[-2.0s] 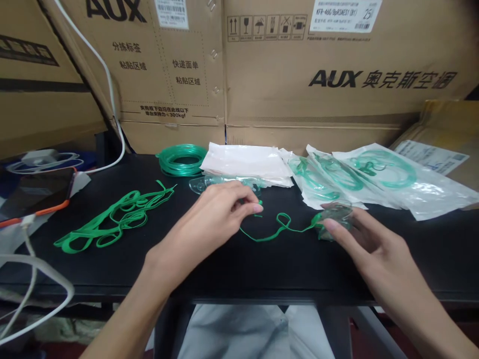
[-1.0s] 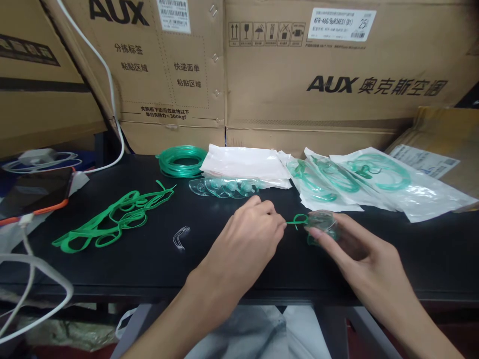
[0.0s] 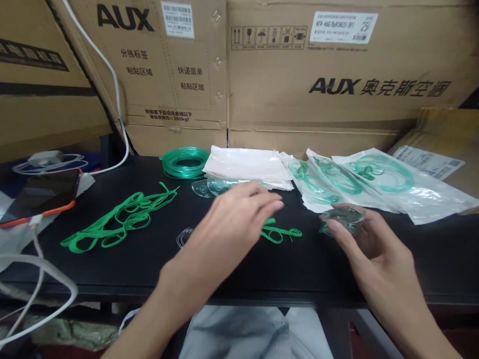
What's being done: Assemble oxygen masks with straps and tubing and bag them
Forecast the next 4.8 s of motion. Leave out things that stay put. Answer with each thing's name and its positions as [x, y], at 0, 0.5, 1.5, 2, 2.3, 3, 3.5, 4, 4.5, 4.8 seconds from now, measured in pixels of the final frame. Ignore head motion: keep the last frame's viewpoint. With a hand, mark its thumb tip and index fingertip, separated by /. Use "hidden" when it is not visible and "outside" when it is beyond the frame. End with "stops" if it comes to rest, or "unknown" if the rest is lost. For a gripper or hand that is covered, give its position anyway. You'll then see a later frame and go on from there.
clear green oxygen mask: [341, 219] [323, 244] [322, 235] [315, 236] [312, 240] [315, 236] [304, 232] [306, 233] [312, 238] [311, 240]
green elastic strap: [275, 232] [263, 244] [195, 235] [144, 229] stops
metal nose clip: hidden hidden hidden [311, 233] [304, 236] [303, 232] [296, 227] [299, 222] [304, 230] [300, 235]
left hand: [279, 207]/[284, 205] [250, 233]/[251, 228] [229, 175]/[232, 180] [308, 226]/[313, 246] [305, 236]/[317, 246] [313, 228]/[293, 222] [296, 235]/[301, 237] [301, 230]/[301, 239] [304, 240]/[303, 231] [311, 251]/[317, 228]
right hand: [330, 222]/[333, 211] [312, 250]/[309, 242] [312, 244]/[309, 223] [310, 243]/[300, 217] [312, 245]/[300, 221] [309, 232]/[294, 215] [302, 230]/[291, 212] [303, 232]/[295, 214] [308, 229]/[295, 219] [306, 227]/[301, 221]

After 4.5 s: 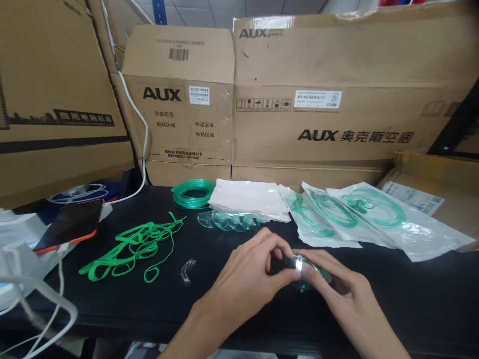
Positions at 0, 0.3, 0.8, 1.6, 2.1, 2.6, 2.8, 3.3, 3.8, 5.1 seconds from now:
clear green oxygen mask: [305, 272] [305, 275] [299, 265] [290, 268] [288, 266] [273, 214] [265, 220] [261, 221] stops
metal nose clip: [299, 264] [295, 269] [283, 259] [190, 269] stops
left hand: [298, 274]/[297, 265] [304, 285]/[309, 263] [291, 274]/[293, 252] [199, 279]/[205, 259] [217, 253]/[221, 236] [245, 220]/[250, 213] [245, 221]/[250, 214] [244, 221]/[250, 213] [239, 219]/[244, 212] [316, 231]/[302, 233]
right hand: [301, 264]/[291, 252] [300, 261]/[297, 255] [299, 268]/[295, 249] [295, 269]/[291, 251] [293, 267]/[292, 251] [275, 218]/[271, 203] [268, 222]/[259, 211] [258, 217]/[249, 217] [254, 218]/[246, 213] unknown

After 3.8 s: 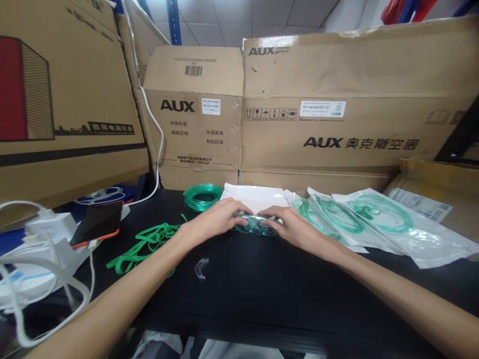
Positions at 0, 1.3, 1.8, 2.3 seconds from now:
white and clear packaging bag: [319, 226] [319, 226] [327, 220] [333, 216]
coiled green oxygen tubing: [319, 224] [319, 224] [329, 220] [338, 216]
left hand: [248, 222]/[253, 215] [322, 234]/[309, 236] unknown

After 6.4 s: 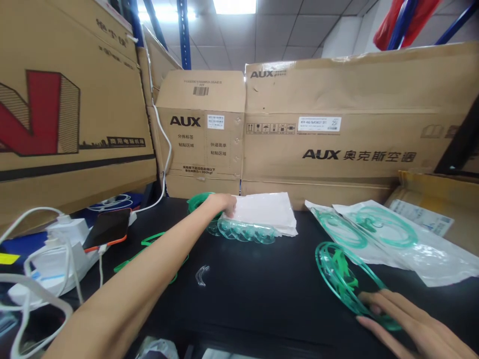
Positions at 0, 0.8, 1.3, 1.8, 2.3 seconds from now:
coiled green oxygen tubing: hidden [313, 295] [311, 302] [306, 303] [318, 301]
oxygen mask with green strap: hidden [303, 290] [298, 293] [293, 281] [286, 284]
left hand: [238, 213]/[236, 209] [296, 314]/[308, 288] [277, 281]/[285, 291] [275, 300]/[277, 272] [288, 313]/[294, 264]

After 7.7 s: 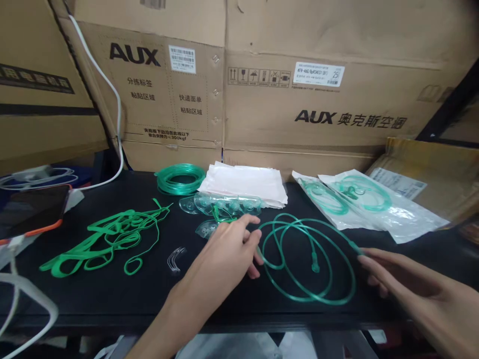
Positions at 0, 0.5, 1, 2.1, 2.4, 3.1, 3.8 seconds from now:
coiled green oxygen tubing: [307, 258] [306, 257] [310, 254] [307, 254] [308, 245] [324, 261] [311, 263]
left hand: [262, 230]/[262, 226] [266, 249]/[268, 244] [269, 245]/[270, 245] [320, 303]/[306, 292] [312, 277]/[306, 275] [328, 311]/[319, 307] [306, 310]/[300, 287]
right hand: [364, 266]/[359, 258] [337, 261]/[342, 262] [342, 249]/[339, 245] [302, 184]/[291, 181] [333, 181]/[322, 174] [332, 193]/[331, 201] [346, 234]/[329, 234]

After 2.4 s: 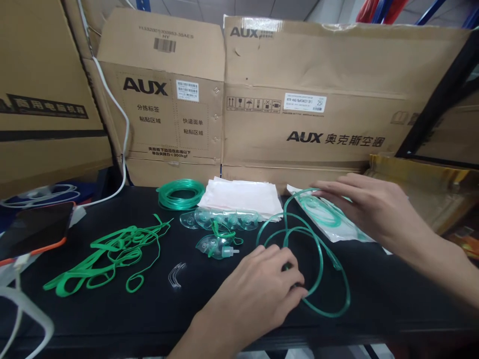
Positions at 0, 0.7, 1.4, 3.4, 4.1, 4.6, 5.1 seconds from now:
coiled green oxygen tubing: [302, 257] [319, 273] [307, 275] [321, 312] [242, 237] [200, 197] [182, 188]
left hand: [307, 288]/[302, 287] [324, 323]/[315, 319] [304, 323]/[297, 300] outside unknown
right hand: [321, 197]/[312, 190] [322, 207]/[322, 215] [337, 246]/[323, 246] unknown

